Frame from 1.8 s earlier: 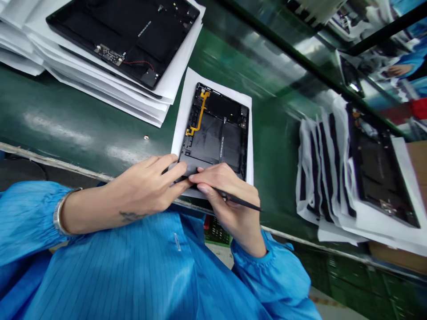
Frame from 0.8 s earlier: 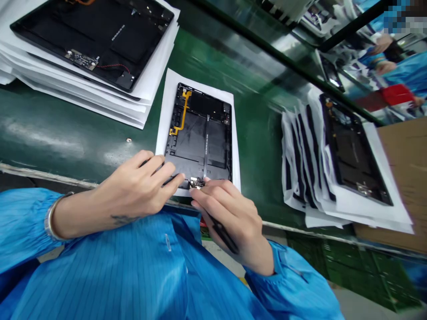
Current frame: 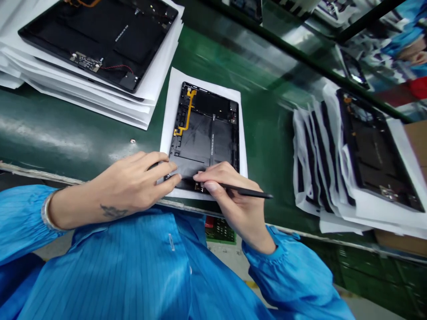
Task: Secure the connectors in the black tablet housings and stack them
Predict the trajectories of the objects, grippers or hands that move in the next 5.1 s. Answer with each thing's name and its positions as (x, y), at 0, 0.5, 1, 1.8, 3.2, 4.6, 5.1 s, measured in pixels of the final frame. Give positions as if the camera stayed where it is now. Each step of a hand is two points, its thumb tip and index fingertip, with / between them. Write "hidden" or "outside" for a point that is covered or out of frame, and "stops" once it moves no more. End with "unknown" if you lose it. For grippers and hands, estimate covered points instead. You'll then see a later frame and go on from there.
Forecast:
black tweezers: (239, 190) (245, 200) (250, 206) (249, 142) (257, 163) (388, 192) (415, 226)
black tablet housing on white sheet: (205, 138) (205, 138) (205, 138) (205, 138) (106, 1) outside outside
black tablet housing on white sheet: (377, 149) (377, 149) (377, 149) (377, 149) (377, 149) (409, 142) (414, 156)
left hand: (163, 177)/(179, 176) (165, 177)/(178, 176) (157, 171)/(175, 168) (164, 137)/(173, 108) outside unknown
right hand: (205, 182)/(193, 183) (211, 188)/(200, 188) (215, 190)/(206, 190) (236, 137)/(219, 148) (250, 162)/(217, 170) outside/(386, 192) (421, 223)/(396, 216)

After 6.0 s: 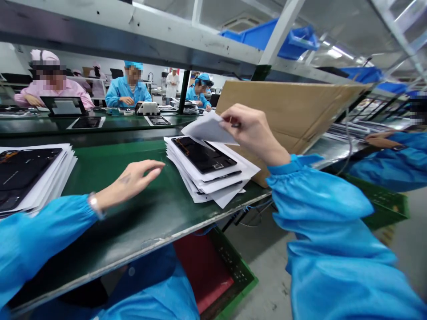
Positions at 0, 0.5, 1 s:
black tablet housing on white sheet: (210, 127) (194, 117) (133, 177)
left hand: (163, 172)/(167, 167) (187, 129)/(187, 134) (111, 135)/(115, 146)
right hand: (220, 122)/(220, 126) (204, 106)/(203, 108) (117, 220)/(123, 223)

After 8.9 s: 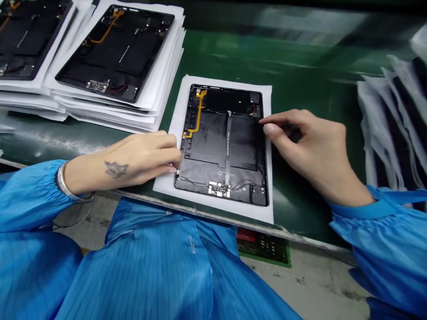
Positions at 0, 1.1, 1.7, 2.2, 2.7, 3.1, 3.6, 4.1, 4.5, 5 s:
black tweezers: (292, 132) (207, 197) (206, 195) (207, 195) (210, 191) (203, 211) (196, 210) (194, 209) (193, 210) (202, 192)
left hand: (175, 168)/(171, 170) (178, 178)/(185, 174) (183, 176)/(185, 176) (186, 174)/(185, 175) (181, 174)/(180, 176) (175, 176)/(177, 176) (169, 176)/(172, 174) (158, 186)/(174, 176) (159, 186)/(176, 177) (157, 181)/(174, 168)
right hand: (266, 128)/(259, 123) (192, 182)/(190, 189) (194, 178)/(192, 189) (194, 180)/(192, 188) (200, 179)/(192, 180) (200, 185)/(186, 183) (194, 186)/(182, 181) (195, 189)/(181, 180) (191, 193)/(180, 182) (203, 196)/(187, 164)

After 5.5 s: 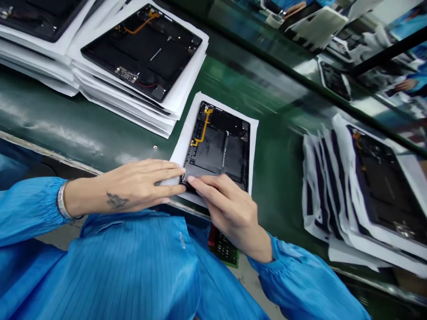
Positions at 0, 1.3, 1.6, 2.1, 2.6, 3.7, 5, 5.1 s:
black tweezers: hidden hidden hidden hidden hidden (248, 200) (229, 195) (229, 196)
left hand: (166, 195)/(183, 187) (165, 197)/(184, 189) (165, 196)/(184, 188) (164, 195)/(185, 186) (173, 187)/(184, 183) (184, 189)/(197, 181) (178, 183)/(182, 183) (179, 184)/(181, 184)
right hand: (207, 191)/(188, 180) (206, 180)/(193, 176) (206, 187)/(191, 180) (200, 188)/(186, 181) unknown

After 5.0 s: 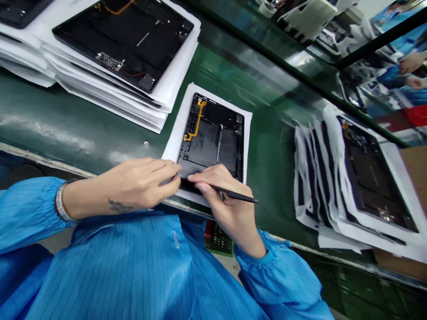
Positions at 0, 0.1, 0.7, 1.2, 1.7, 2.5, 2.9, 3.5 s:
black tweezers: (223, 191) (223, 192) (248, 209) (246, 208) (229, 240) (242, 205) (248, 216) (282, 215)
left hand: (170, 181)/(175, 179) (172, 182)/(174, 181) (188, 183)/(189, 182) (189, 187)/(193, 184) (190, 190)/(195, 184) (189, 185)/(193, 183) (189, 185)/(192, 186) (173, 165)/(194, 161)
right hand: (195, 182)/(183, 181) (195, 182)/(185, 182) (218, 194)/(209, 191) (218, 196)/(210, 194) (207, 210)/(199, 202) (217, 193)/(208, 192) (218, 198)/(207, 196) (241, 191)/(227, 190)

